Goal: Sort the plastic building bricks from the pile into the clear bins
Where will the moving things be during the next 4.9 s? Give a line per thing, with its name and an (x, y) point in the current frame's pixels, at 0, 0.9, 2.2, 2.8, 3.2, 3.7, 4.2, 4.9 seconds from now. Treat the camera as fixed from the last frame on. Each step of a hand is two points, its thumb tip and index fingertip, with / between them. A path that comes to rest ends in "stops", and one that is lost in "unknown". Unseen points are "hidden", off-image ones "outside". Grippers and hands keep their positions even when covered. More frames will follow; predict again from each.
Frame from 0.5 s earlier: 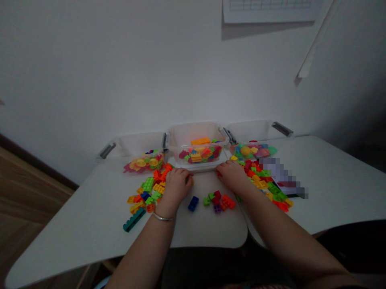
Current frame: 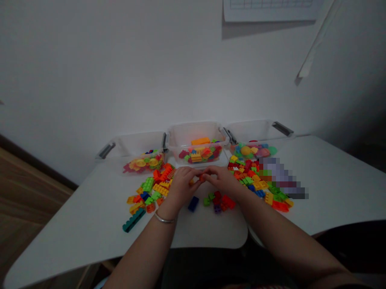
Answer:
small red-orange brick: (204, 176) (213, 142) hidden hidden hidden hidden hidden hidden
small red brick: (218, 194) (218, 194) (218, 194) (214, 183) (215, 180) (214, 136) hidden hidden
left hand: (203, 179)/(203, 173) (189, 173)/(192, 171) (191, 175)/(195, 173) stops
right hand: (202, 176)/(200, 177) (212, 140)/(211, 141) (217, 189)/(211, 186) (213, 185)/(208, 182) (215, 185)/(211, 183) (213, 138)/(217, 138) (207, 143)/(208, 148) (215, 146)/(208, 144)

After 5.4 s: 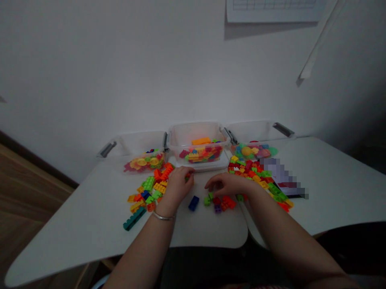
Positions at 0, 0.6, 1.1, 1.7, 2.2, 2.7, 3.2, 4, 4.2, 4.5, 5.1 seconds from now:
small green brick: (211, 195) (209, 180) (210, 177) (214, 159) hidden hidden hidden hidden hidden hidden hidden
long orange brick: hidden hidden hidden hidden hidden (178, 171) (183, 168) (188, 170) (188, 169) (201, 136) (198, 153)
left hand: (191, 175)/(194, 172) (190, 175)/(194, 172) (183, 173)/(180, 165) (185, 173)/(181, 169) (181, 173)/(182, 165) (177, 172)/(174, 172) (186, 169)/(185, 164) (191, 172)/(190, 162) (191, 171)/(189, 160) (184, 169)/(184, 162) (177, 171)/(168, 163)
right hand: (214, 197)/(205, 191) (210, 182)/(203, 179) (210, 183)/(206, 177) (214, 159)/(212, 156) (214, 142)/(211, 144) (207, 148)/(207, 144) (210, 143)/(205, 143) (193, 167)/(193, 167) (194, 165)/(193, 165) (212, 139)/(206, 138) (202, 148)/(203, 147)

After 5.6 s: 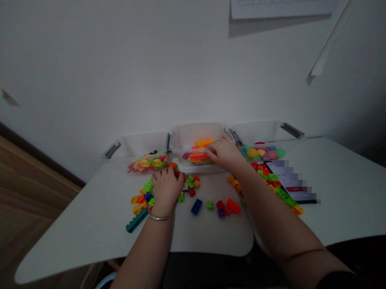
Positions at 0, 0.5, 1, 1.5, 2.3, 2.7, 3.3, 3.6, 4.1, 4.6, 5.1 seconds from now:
small orange brick: hidden (177, 165) (193, 166) (198, 159) hidden hidden hidden hidden hidden hidden hidden
small yellow brick: (197, 183) (197, 183) (197, 183) (197, 183) (197, 183) (197, 183) (197, 182) (197, 180) (196, 174) (198, 162) (218, 142)
left hand: (180, 173)/(173, 168) (179, 169)/(177, 167) (194, 169)/(195, 170) (192, 171)/(196, 166) (183, 173)/(186, 172) (194, 181)/(194, 177) (197, 185)/(196, 179) (196, 185)/(195, 179) (194, 174)/(194, 171) (190, 170)/(192, 163) (187, 171)/(192, 168)
right hand: (205, 151)/(208, 153) (211, 144)/(206, 144) (195, 169)/(193, 164) (202, 164)/(198, 157) (217, 145)/(220, 151) (217, 145)/(216, 146) (202, 176)/(200, 176) (200, 184)/(200, 185) (193, 173)/(194, 175) (195, 160)/(198, 159) (219, 142)/(215, 143)

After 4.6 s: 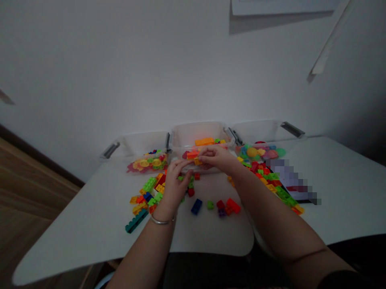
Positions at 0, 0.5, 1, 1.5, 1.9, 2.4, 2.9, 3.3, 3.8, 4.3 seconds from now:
small yellow brick: (198, 161) (218, 141) hidden hidden hidden hidden hidden hidden hidden hidden
small red brick: (197, 176) (197, 176) (197, 176) (198, 177) (199, 178) (196, 172) (197, 170) (221, 138) hidden hidden
left hand: (191, 169)/(192, 162) (188, 170)/(192, 167) (196, 179)/(199, 174) (198, 182)/(201, 178) (200, 179)/(197, 174) (197, 171)/(191, 163) (197, 172)/(193, 163) (190, 170)/(190, 163) (189, 169)/(191, 164) (186, 173)/(187, 170)
right hand: (195, 159)/(198, 158) (220, 141)/(215, 142) (214, 144)/(216, 150) (218, 139)/(213, 141) (207, 173)/(203, 174) (199, 175)/(193, 174) (197, 174)/(192, 174) (223, 139)/(217, 137) (214, 145)/(213, 148) (214, 145)/(211, 145)

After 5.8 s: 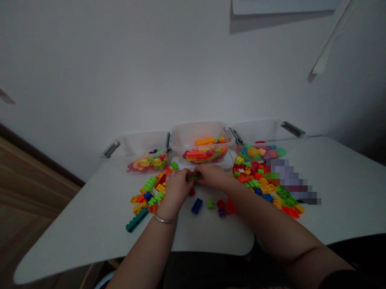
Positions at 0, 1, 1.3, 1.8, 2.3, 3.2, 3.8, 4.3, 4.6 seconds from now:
lime green brick: (194, 177) (219, 138) (217, 143) hidden hidden hidden hidden hidden hidden
small green brick: hidden (191, 182) (191, 181) (195, 179) (197, 168) (196, 160) (217, 143) hidden hidden
left hand: (193, 179)/(191, 176) (193, 180)/(190, 178) (195, 182)/(192, 179) (196, 181)/(195, 175) (197, 173)/(193, 167) (193, 169)/(190, 164) (188, 175)/(187, 176) (191, 178)/(189, 177) (197, 180)/(195, 177)
right hand: (197, 181)/(197, 178) (219, 139)/(216, 135) (216, 143)/(212, 140) (216, 143)/(213, 144) (211, 146)/(207, 146) (198, 161)/(196, 160) (218, 144)/(216, 146) (213, 148)/(214, 147) (215, 143)/(212, 140)

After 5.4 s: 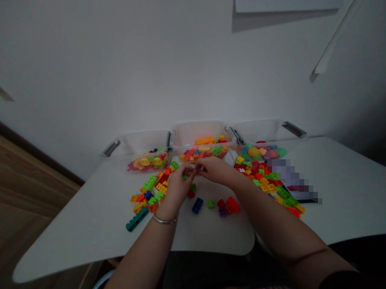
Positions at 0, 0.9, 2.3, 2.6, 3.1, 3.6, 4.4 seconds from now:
small yellow-orange brick: (197, 169) (227, 140) hidden hidden hidden hidden hidden
small green brick: (193, 188) (193, 188) (193, 182) (194, 174) (201, 169) (219, 141) hidden
left hand: (194, 173)/(193, 172) (190, 171)/(192, 170) (196, 184)/(196, 178) (197, 178)/(197, 170) (197, 175)/(194, 167) (192, 177)/(194, 175) (186, 168)/(188, 166)
right hand: (198, 171)/(196, 172) (229, 139)/(225, 139) (212, 164)/(210, 165) (198, 173)/(197, 174) (202, 167)/(201, 166) (223, 141)/(217, 140) (222, 138)/(217, 138)

